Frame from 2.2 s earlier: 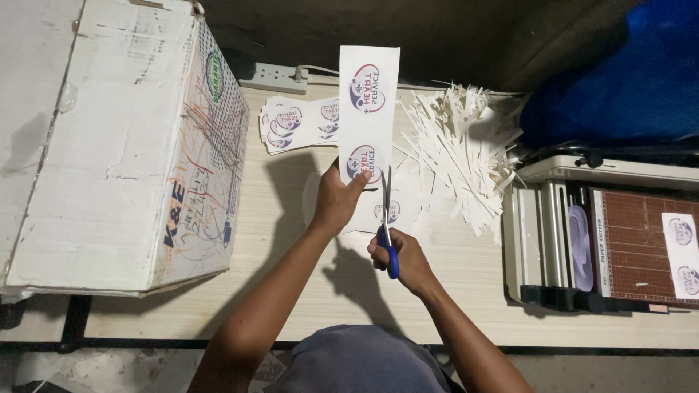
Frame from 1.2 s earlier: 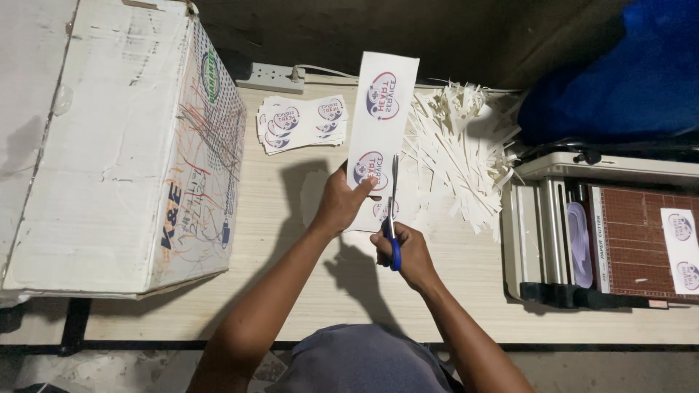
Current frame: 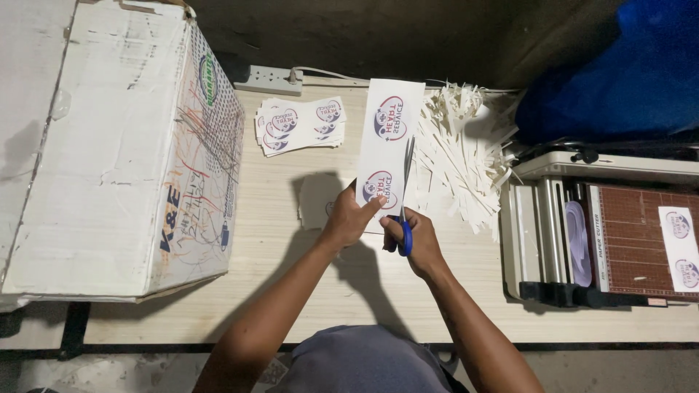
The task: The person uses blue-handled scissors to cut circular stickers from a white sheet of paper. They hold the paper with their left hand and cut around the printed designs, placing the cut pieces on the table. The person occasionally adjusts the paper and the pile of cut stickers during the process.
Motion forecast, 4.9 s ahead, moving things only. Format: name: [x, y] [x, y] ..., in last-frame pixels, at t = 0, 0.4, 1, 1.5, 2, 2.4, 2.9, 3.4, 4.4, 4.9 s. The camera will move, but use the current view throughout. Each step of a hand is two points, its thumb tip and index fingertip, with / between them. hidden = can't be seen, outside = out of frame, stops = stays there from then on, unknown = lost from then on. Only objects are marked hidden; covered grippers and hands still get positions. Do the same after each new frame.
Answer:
blue-handled scissors: [404, 203] [405, 203] [416, 193] [418, 190] [428, 186] [491, 163] [464, 170] [438, 187] [383, 228] [386, 225]
white sheet with two printed logos: [388, 151] [387, 153] [396, 164] [399, 167] [405, 177] [406, 198] [388, 207] [358, 187] [329, 172] [334, 174]
left hand: [384, 199]/[381, 188] [385, 201]/[382, 189] [392, 212]/[389, 202] [391, 216]/[391, 200] [399, 223]/[395, 204] [380, 238]/[384, 220] [352, 235]/[358, 216] [377, 214]/[376, 204] [367, 181]/[363, 175] [372, 182]/[370, 179]
right hand: [382, 218]/[383, 223] [382, 217]/[385, 224] [391, 205]/[390, 212] [396, 204]/[395, 211] [406, 196]/[405, 206] [453, 178]/[461, 178] [436, 192]/[443, 186] [410, 201]/[412, 203] [365, 252]/[369, 252] [368, 247]/[374, 253]

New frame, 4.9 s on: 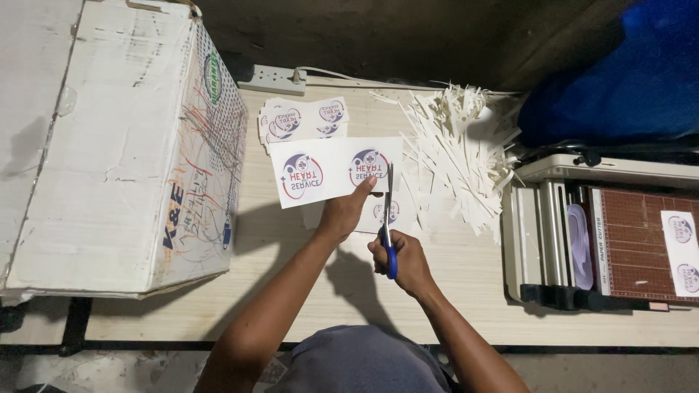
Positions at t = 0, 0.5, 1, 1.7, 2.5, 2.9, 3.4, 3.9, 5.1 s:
blue-handled scissors: [387, 223] [396, 214] [399, 213] [433, 193] [385, 225] [386, 223] [388, 219] [393, 213] [402, 203]
white sheet with two printed logos: [335, 171] [348, 180] [351, 176] [391, 163] [363, 134] [364, 135] [370, 139] [375, 145] [386, 156]
left hand: [373, 180]/[371, 177] [383, 192]/[382, 193] [387, 191]/[383, 190] [384, 203]/[384, 187] [368, 175]/[364, 158] [369, 175]/[366, 159] [372, 179]/[370, 158] [376, 189]/[374, 175] [383, 198]/[383, 186]
right hand: [369, 244]/[375, 251] [377, 232]/[382, 237] [379, 230]/[385, 240] [403, 211]/[408, 212] [367, 248]/[372, 251] [370, 245]/[375, 250] [369, 241]/[378, 250] [374, 232]/[379, 239] [381, 218]/[380, 225]

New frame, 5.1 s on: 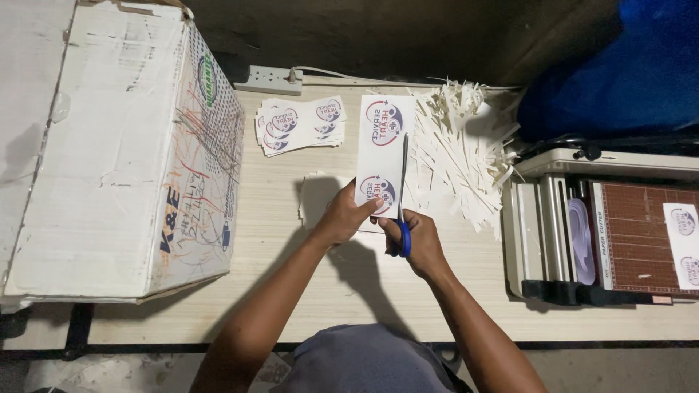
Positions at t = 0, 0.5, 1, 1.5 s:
blue-handled scissors: [401, 203] [412, 194] [428, 191] [438, 195]
white sheet with two printed logos: [384, 156] [392, 166] [407, 176] [417, 185]
left hand: [382, 199]/[381, 187] [388, 211]/[389, 200] [401, 219]/[401, 206] [409, 225]/[411, 211]
right hand: [380, 219]/[379, 226] [389, 208]/[388, 214] [404, 206]/[401, 212] [418, 206]/[413, 211]

